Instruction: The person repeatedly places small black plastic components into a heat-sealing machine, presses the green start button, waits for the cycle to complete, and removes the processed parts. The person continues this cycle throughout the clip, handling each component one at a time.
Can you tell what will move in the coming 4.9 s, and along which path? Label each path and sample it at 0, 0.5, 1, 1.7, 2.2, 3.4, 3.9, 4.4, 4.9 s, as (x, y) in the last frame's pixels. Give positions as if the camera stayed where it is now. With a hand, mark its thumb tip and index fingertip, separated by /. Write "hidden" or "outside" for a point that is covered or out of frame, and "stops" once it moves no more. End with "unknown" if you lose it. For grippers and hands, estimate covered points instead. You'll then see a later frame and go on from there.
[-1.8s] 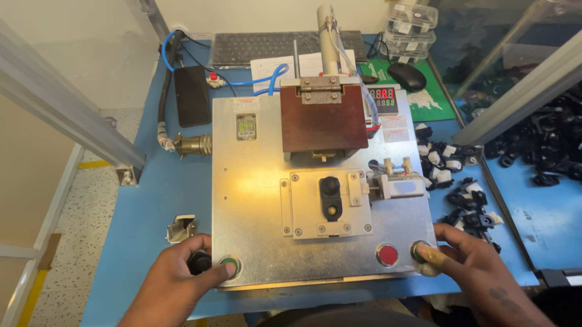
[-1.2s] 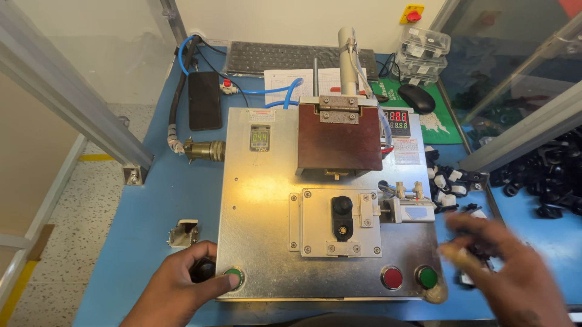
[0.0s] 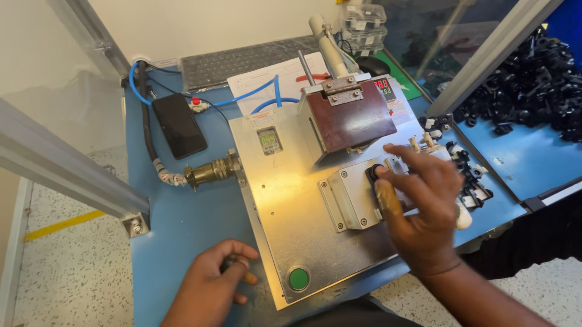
black plastic component: (227, 265) (262, 273) (267, 278) (270, 286) (401, 179) (269, 315) hidden hidden hidden
black plastic component: (375, 184) (374, 176) (380, 186) (380, 186) (385, 170) (261, 289) (245, 296) (261, 281) (259, 282)
black plastic component: hidden hidden hidden hidden hidden (463, 178) (442, 154) (396, 186) (387, 182)
left hand: (249, 260)/(254, 262) (295, 278)/(285, 242) (301, 276)/(284, 247) (305, 278)/(277, 269) (427, 165)/(409, 156) (296, 278)/(273, 285) (280, 272)/(273, 279) (302, 281)/(282, 271) (300, 278)/(280, 280)
right hand: (379, 182)/(381, 176) (377, 193)/(378, 164) (444, 234)/(452, 199) (473, 235)/(464, 215) (459, 230)/(456, 213) (461, 186)/(447, 178) (457, 150)/(447, 145) (387, 184)/(390, 169) (374, 185)/(383, 170)

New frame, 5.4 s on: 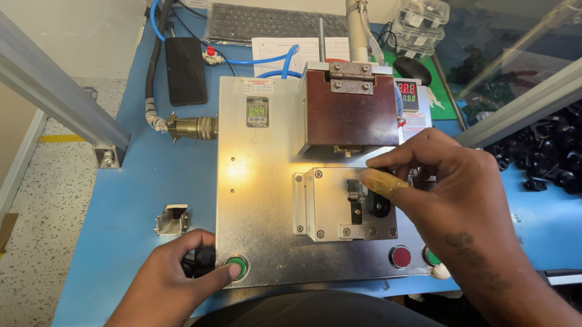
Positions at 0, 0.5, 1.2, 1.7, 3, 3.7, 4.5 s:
black plastic component: (199, 261) (200, 259) (202, 262) (209, 268) (207, 253) (197, 249) (199, 250)
black plastic component: (378, 195) (365, 200) (360, 200) hidden (358, 190) (351, 189) (341, 183)
left hand: (239, 269)/(224, 261) (238, 264)/(227, 253) (236, 260)/(230, 250) (238, 263)/(237, 247) (238, 263)/(223, 251) (236, 267)/(223, 251) (254, 265)/(237, 255)
right hand: (369, 185)/(376, 175) (350, 190)/(360, 176) (346, 181)/(357, 168) (402, 301)/(400, 275) (337, 182)/(345, 172) (344, 191)/(354, 182) (361, 226)/(365, 177)

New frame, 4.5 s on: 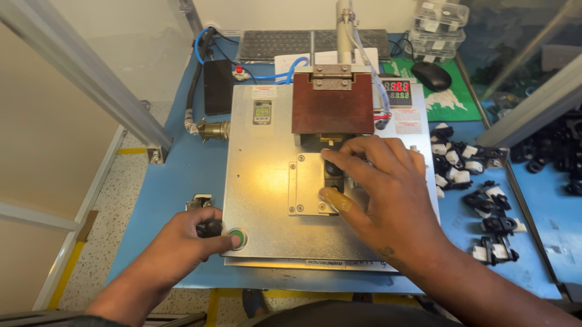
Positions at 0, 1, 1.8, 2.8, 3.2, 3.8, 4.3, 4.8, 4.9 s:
black plastic component: (334, 174) (336, 179) (336, 185) (369, 169) (378, 172) (334, 186) (339, 183) stops
right hand: (326, 199)/(328, 156) (324, 195)/(323, 145) (427, 243)/(434, 239) (371, 182)/(370, 158) (372, 175)/(375, 169) (320, 177)/(327, 186) (423, 256)/(428, 252) (425, 245)/(430, 249) (430, 246)/(436, 251)

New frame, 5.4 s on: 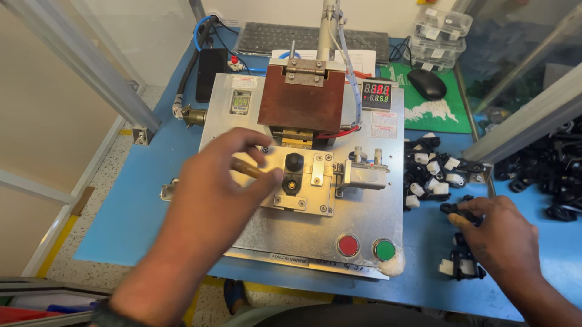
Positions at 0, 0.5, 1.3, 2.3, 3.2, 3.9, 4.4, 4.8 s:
black plastic component: (293, 174) (297, 162) (171, 208) (177, 218) (158, 200) (177, 205) (182, 194) (180, 212)
black plastic component: (462, 213) (338, 173) (297, 174) (300, 177) (304, 176) (295, 174) stops
left hand: (278, 178)/(265, 147) (285, 166)/(274, 153) (178, 206)/(185, 207) (199, 222)/(200, 219) (171, 189)/(173, 205) (195, 193)/(196, 203) (193, 186)/(194, 198) (193, 203)/(192, 214)
right hand: (455, 221)/(465, 210) (353, 177)/(351, 150) (275, 174)/(285, 149) (377, 235)/(401, 210) (267, 167)/(271, 162) (262, 158)/(265, 149) (255, 167)/(255, 149) (256, 194)/(260, 154)

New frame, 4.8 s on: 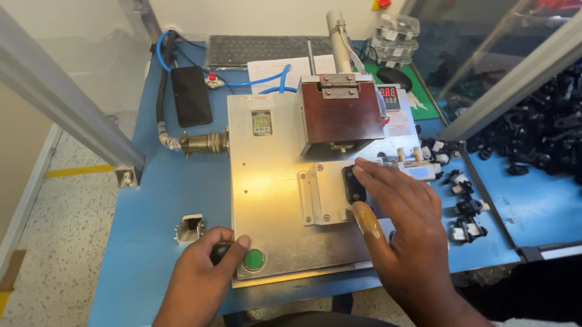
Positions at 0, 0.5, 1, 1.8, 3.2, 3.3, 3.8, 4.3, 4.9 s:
black plastic component: (221, 253) (224, 262) (225, 265) (350, 200) (160, 252) (159, 255) hidden hidden hidden
black plastic component: (354, 184) (347, 187) (344, 187) (344, 187) (178, 242) (179, 243) (216, 270) (224, 260) (217, 270)
black plastic component: hidden (462, 233) (462, 233) (462, 233) (461, 233) (463, 227) (380, 191) (353, 190) (354, 189)
left hand: (246, 239)/(242, 251) (260, 257)/(243, 261) (259, 255)/(239, 257) (375, 188)/(353, 182) (193, 224)/(175, 230) (193, 227)/(174, 234) (249, 258)/(239, 265) (261, 258)/(239, 254) (257, 266)/(240, 256)
right hand: (354, 214)/(354, 173) (380, 228)/(369, 193) (443, 271)/(437, 238) (431, 264)/(416, 240) (456, 244)/(462, 228) (457, 231)/(461, 217) (379, 190)/(381, 165) (340, 187)/(351, 172) (342, 186)/(349, 172)

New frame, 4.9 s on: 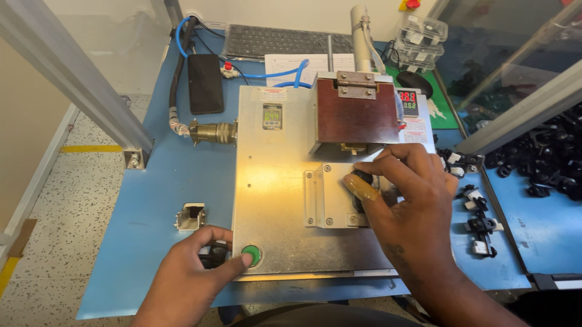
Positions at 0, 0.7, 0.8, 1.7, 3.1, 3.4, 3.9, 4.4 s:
black plastic component: (214, 256) (210, 256) (209, 257) (209, 267) (222, 234) (221, 239) (227, 238) (217, 239)
left hand: (253, 257)/(237, 245) (256, 250)/(236, 251) (254, 251)/(234, 251) (223, 236)/(221, 235) (231, 230)/(231, 232) (235, 239)/(240, 239) (256, 253)/(249, 239) (261, 253)/(246, 243)
right hand: (350, 185)/(359, 171) (438, 228)/(453, 202) (437, 237)/(440, 229) (405, 214)/(425, 178) (352, 185)/(355, 180) (352, 187)/(352, 179) (403, 223)/(407, 204) (432, 246)/(433, 244)

